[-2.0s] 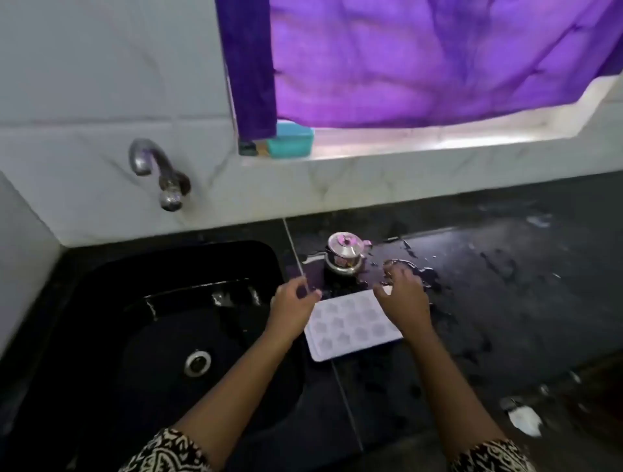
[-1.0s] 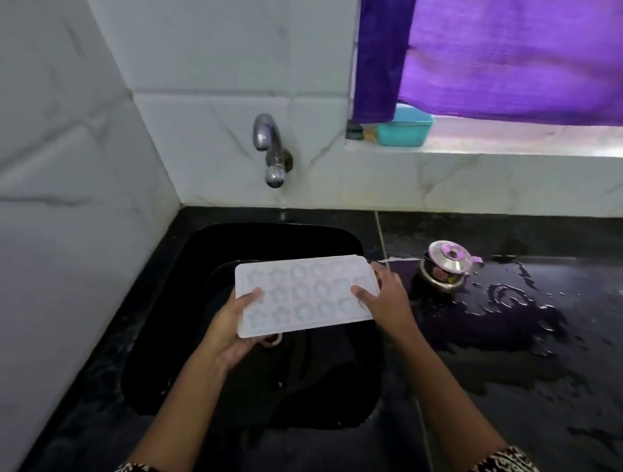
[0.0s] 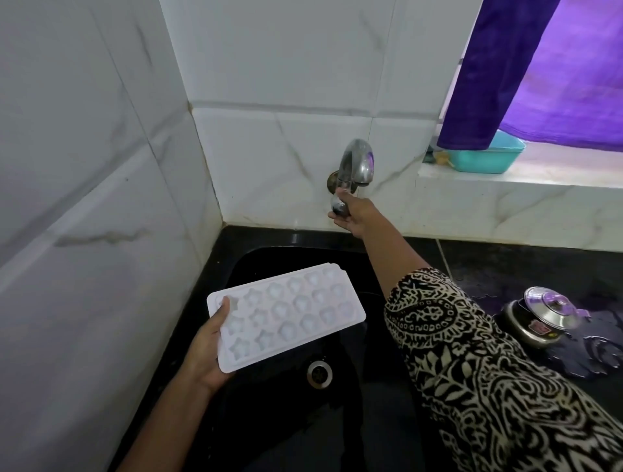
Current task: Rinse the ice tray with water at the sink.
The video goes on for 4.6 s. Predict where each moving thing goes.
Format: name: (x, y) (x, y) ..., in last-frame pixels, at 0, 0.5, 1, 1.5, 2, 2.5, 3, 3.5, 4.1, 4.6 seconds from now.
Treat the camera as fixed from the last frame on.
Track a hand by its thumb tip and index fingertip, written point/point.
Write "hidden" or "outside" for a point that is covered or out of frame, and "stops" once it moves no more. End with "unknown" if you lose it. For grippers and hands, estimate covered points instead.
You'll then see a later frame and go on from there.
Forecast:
white ice tray: (285, 314) (281, 322) (287, 328) (299, 325) (288, 306) (283, 314) (310, 292) (295, 297) (300, 300) (304, 308)
left hand: (230, 299)/(260, 302) (225, 305)/(255, 310) (226, 307)/(260, 314) (223, 308)/(263, 308) (213, 294)/(246, 299) (205, 302)/(246, 299) (236, 276)/(283, 275) (217, 280)/(262, 277) (226, 286)/(273, 282) (228, 292)/(273, 288)
right hand: (333, 189)/(334, 201) (330, 190)/(340, 200) (338, 200)/(340, 210) (380, 258)/(371, 255) (345, 183)/(339, 200) (333, 192)/(333, 203) (345, 261)/(347, 246) (336, 268)/(335, 255) (332, 264)/(334, 252) (345, 261)/(343, 261)

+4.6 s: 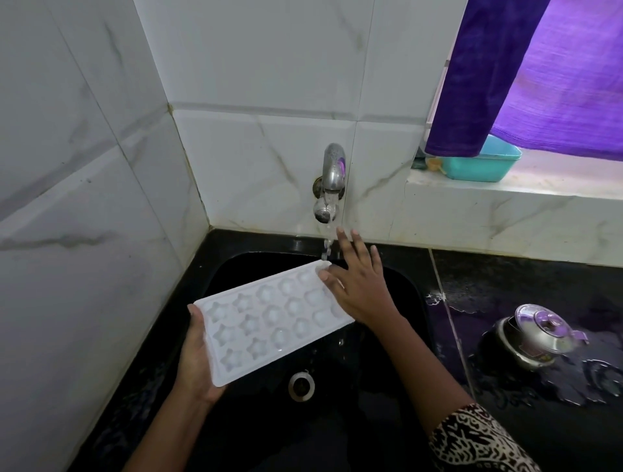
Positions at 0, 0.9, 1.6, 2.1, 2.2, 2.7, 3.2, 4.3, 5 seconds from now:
white ice tray: (274, 319) (272, 316) (264, 314) (270, 299) (274, 298) (266, 300) stops
left hand: (193, 300)/(243, 296) (199, 300)/(250, 295) (186, 302)/(236, 294) (193, 292)/(242, 280) (197, 290)/(247, 279) (190, 293)/(240, 281) (200, 294)/(248, 284) (198, 294)/(246, 283) (195, 300)/(241, 287)
right hand: (321, 271)/(322, 270) (305, 282)/(314, 268) (338, 283)/(338, 268) (323, 268)/(324, 268) (316, 271)/(322, 262) (314, 277)/(317, 267) (307, 275)/(315, 267) stops

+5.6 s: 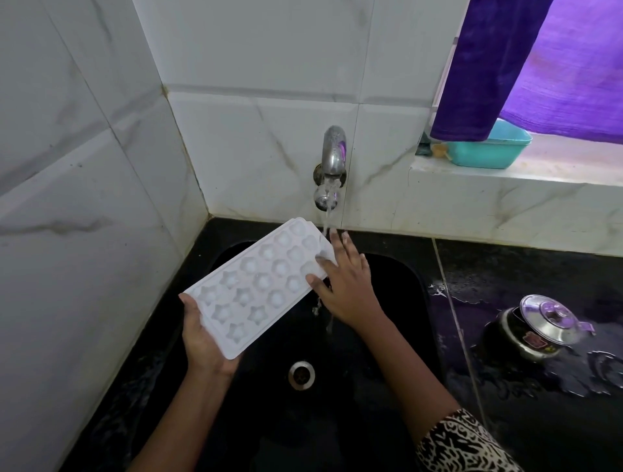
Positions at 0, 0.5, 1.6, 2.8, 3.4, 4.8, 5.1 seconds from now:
white ice tray: (262, 284) (264, 285) (265, 286) (270, 288) (292, 298) (298, 293) (295, 297)
left hand: (186, 287)/(232, 271) (188, 285)/(238, 268) (191, 286)/(238, 271) (195, 287)/(244, 272) (223, 291)/(271, 282) (231, 283)/(275, 278) (226, 289)/(272, 281)
right hand: (310, 273)/(314, 260) (325, 266)/(325, 264) (309, 270)/(318, 261) (330, 269)/(330, 268) (327, 274)/(326, 262) (313, 261)/(321, 254) (315, 261)/(321, 258)

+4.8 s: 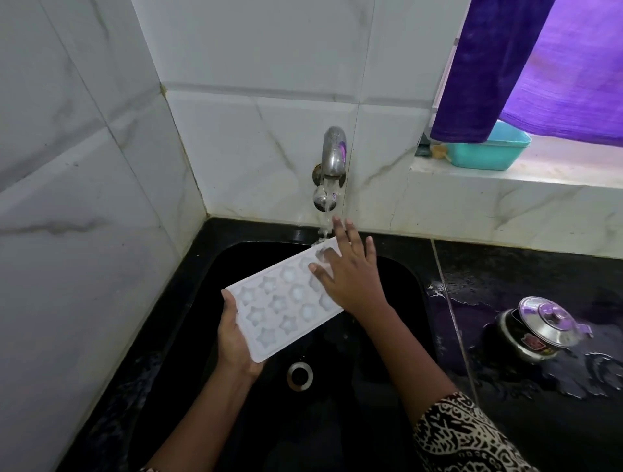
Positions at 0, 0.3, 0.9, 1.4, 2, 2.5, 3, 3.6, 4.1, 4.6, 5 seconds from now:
white ice tray: (297, 294) (294, 298) (295, 292) (298, 291) (289, 287) (286, 280) (288, 278) (290, 281) (287, 283) stops
left hand: (229, 284)/(273, 279) (224, 290)/(271, 282) (226, 282)/(273, 274) (231, 280)/(278, 273) (220, 279)/(267, 270) (217, 274)/(263, 266) (221, 272)/(267, 263) (224, 273)/(270, 265) (220, 275)/(265, 265) (220, 273)/(267, 262) (213, 272)/(262, 260)
right hand: (312, 262)/(320, 255) (314, 262)/(320, 259) (322, 259)/(324, 254) (305, 266)/(316, 253) (337, 264)/(341, 252) (314, 268)/(318, 258) (308, 266)/(315, 255) (309, 267)/(317, 258) (320, 264)/(323, 262) (304, 271)/(314, 260) (314, 266)/(318, 259)

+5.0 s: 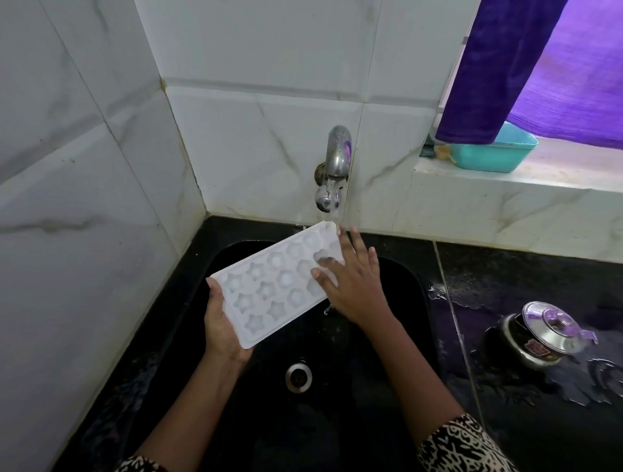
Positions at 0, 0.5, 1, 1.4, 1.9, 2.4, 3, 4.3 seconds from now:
left hand: (213, 273)/(263, 261) (220, 275)/(268, 263) (207, 275)/(256, 261) (210, 271)/(260, 256) (208, 274)/(256, 261) (208, 276)/(251, 262) (209, 278)/(253, 266) (210, 288)/(254, 277)
right hand: (315, 267)/(319, 260) (311, 266)/(320, 259) (337, 284)/(337, 269) (314, 279)/(320, 268) (311, 273)/(320, 269) (317, 275)/(323, 273) (313, 280)/(320, 273) (318, 288)/(323, 284)

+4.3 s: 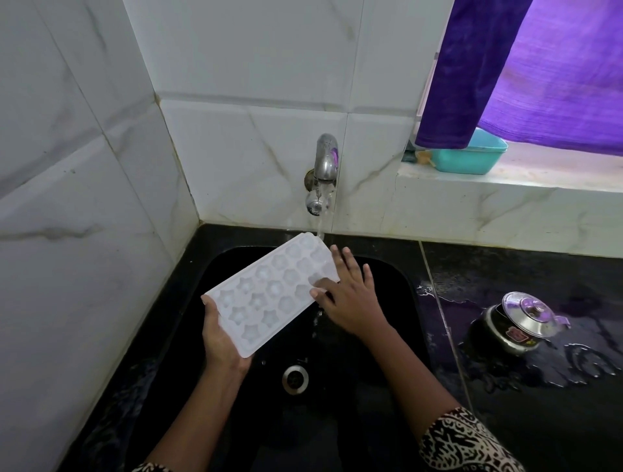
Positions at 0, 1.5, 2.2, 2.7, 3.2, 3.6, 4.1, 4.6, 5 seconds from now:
white ice tray: (274, 291) (313, 286) (307, 289) (306, 287) (308, 291) stops
left hand: (208, 291)/(250, 280) (250, 277)/(295, 271) (246, 276)/(292, 270) (240, 275)/(289, 269) (241, 279)/(287, 273) (243, 275)/(292, 269) (242, 276)/(287, 271) (247, 276)/(291, 274) (246, 278)/(290, 276)
right hand: (312, 288)/(316, 284) (306, 274)/(312, 259) (310, 269)/(313, 266) (295, 277)/(305, 261) (312, 266)/(315, 267) (305, 269)/(311, 261) (308, 273)/(310, 262) (302, 274)/(311, 265) (299, 277)/(308, 266)

